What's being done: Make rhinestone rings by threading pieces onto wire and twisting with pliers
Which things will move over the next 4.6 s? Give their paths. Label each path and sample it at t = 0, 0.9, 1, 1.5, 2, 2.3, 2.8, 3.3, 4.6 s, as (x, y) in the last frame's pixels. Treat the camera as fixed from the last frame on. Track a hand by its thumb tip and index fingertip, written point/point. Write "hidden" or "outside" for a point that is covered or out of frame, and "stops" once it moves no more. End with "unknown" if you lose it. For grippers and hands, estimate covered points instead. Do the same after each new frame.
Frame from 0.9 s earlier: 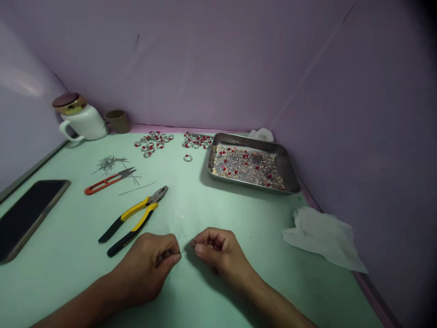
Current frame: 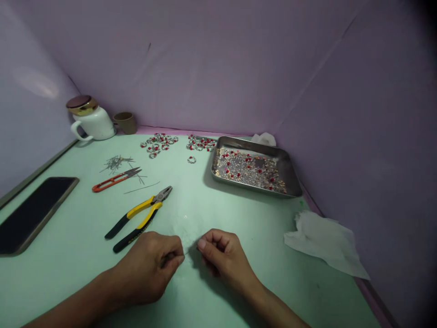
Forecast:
bent wire with rhinestone: (191, 251) (193, 254) (193, 254) (192, 255) (194, 256) (192, 247) (191, 250) (190, 253) (192, 240)
left hand: (182, 257)/(172, 270) (186, 265)/(187, 269) (188, 262)/(187, 270) (188, 262)/(185, 272) (183, 262)/(182, 273) (183, 254)/(180, 264) (188, 253)/(186, 257) (187, 250)/(184, 257) (183, 234)/(189, 235)
right hand: (195, 239)/(202, 252) (192, 245)/(200, 257) (191, 246)/(200, 258) (191, 249)/(198, 259) (196, 243)/(203, 258) (195, 244)/(195, 250) (189, 255)/(195, 257) (189, 254)/(194, 261) (199, 260)/(205, 257)

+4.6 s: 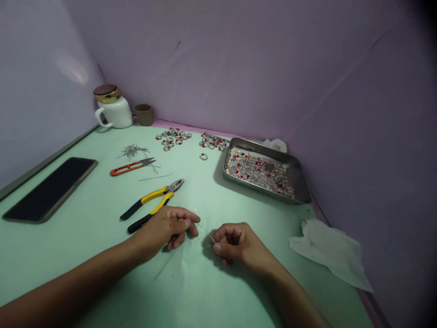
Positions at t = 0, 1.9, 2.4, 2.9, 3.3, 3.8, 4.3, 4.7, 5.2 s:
yellow and black pliers: (156, 201) (156, 201) (156, 201) (156, 201) (156, 201) (160, 199) (166, 202) (174, 218) (179, 219)
bent wire with rhinestone: (203, 230) hidden hidden hidden (194, 224) (194, 220) stops
thin straight wire: hidden hidden (158, 165) (195, 198) (196, 241) (219, 210) (222, 206) (224, 205) (220, 206)
right hand: (211, 248)/(214, 247) (161, 172)/(161, 172) (167, 170)/(169, 172) (203, 210)/(203, 213) (194, 253)/(198, 251) (217, 215)/(215, 218) (217, 204)/(214, 204) (221, 206)/(215, 202) (219, 209)/(214, 205)

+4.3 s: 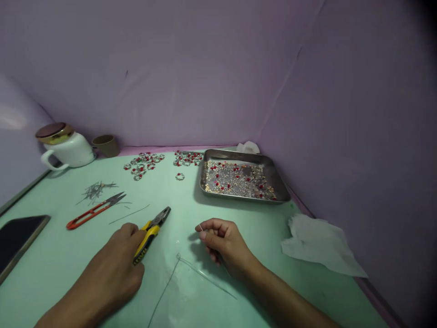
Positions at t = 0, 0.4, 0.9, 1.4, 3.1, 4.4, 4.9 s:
yellow and black pliers: (145, 242) (157, 260) (162, 260) (163, 261) (155, 259) hidden (157, 263)
thin straight wire: (204, 233) (206, 231) (202, 233) (202, 235) (197, 239) (192, 244) (193, 242)
left hand: (132, 263)/(146, 251) (132, 298)/(167, 272) (135, 305)/(172, 278) (148, 293)/(165, 284) (154, 289)/(168, 273) unknown
right hand: (197, 235)/(195, 233) (202, 235)/(196, 230) (201, 239)/(195, 234) (199, 240)/(198, 239) (198, 237)/(199, 245) (194, 246)/(190, 253) (195, 245)/(191, 253)

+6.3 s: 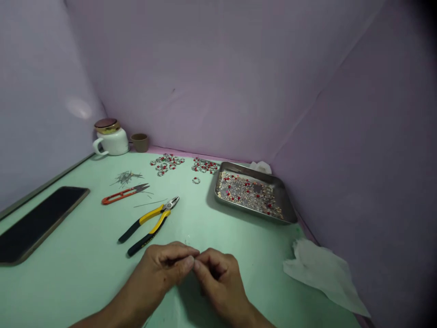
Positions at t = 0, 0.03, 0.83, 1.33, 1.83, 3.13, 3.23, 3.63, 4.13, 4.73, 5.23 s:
bent wire with rhinestone: hidden hidden (200, 234) (198, 241) (196, 248) (199, 249) (199, 248) (201, 245) (196, 246) (201, 242) (202, 245)
thin straight wire: (195, 260) (193, 260) (193, 259) (193, 259) (191, 256) (196, 261) (196, 263) (214, 271) (198, 254) (201, 252) (199, 282)
right hand: (192, 260)/(194, 277) (191, 262)/(194, 280) (201, 240)/(203, 237) (200, 242)/(195, 228) (197, 250)/(191, 235) (202, 254)/(191, 239) (203, 252)/(193, 237) (208, 249)/(199, 236) (203, 252)/(192, 240) (205, 244)/(197, 234) (202, 240)/(204, 246)

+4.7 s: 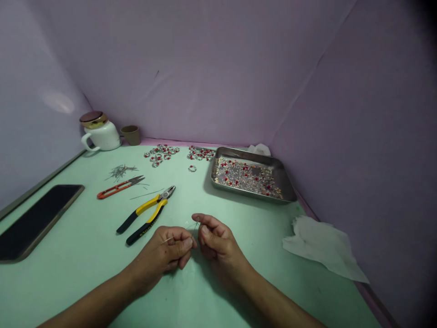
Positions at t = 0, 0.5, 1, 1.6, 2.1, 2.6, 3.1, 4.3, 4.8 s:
bent wire with rhinestone: (197, 226) (198, 229) (196, 231) (212, 212) (202, 222) (197, 231) (196, 233) (210, 219) (205, 223)
thin straight wire: (197, 236) (197, 264) (212, 256) (222, 239) (202, 250) (200, 220) (196, 217) (202, 206) (202, 235)
left hand: (195, 240)/(189, 254) (198, 245)/(197, 250) (191, 234)/(187, 247) (203, 211)/(201, 218) (199, 228)/(207, 236) (189, 233)/(188, 246) (189, 235)/(188, 245) (190, 229)/(196, 237) (201, 221)/(204, 222)
right hand: (200, 228)/(193, 219) (198, 224)/(201, 230) (198, 226)/(203, 232) (213, 211)/(215, 216) (202, 221)/(205, 228) (195, 233)/(201, 240) (193, 235)/(190, 236) (211, 213)/(216, 218) (205, 222)/(209, 225)

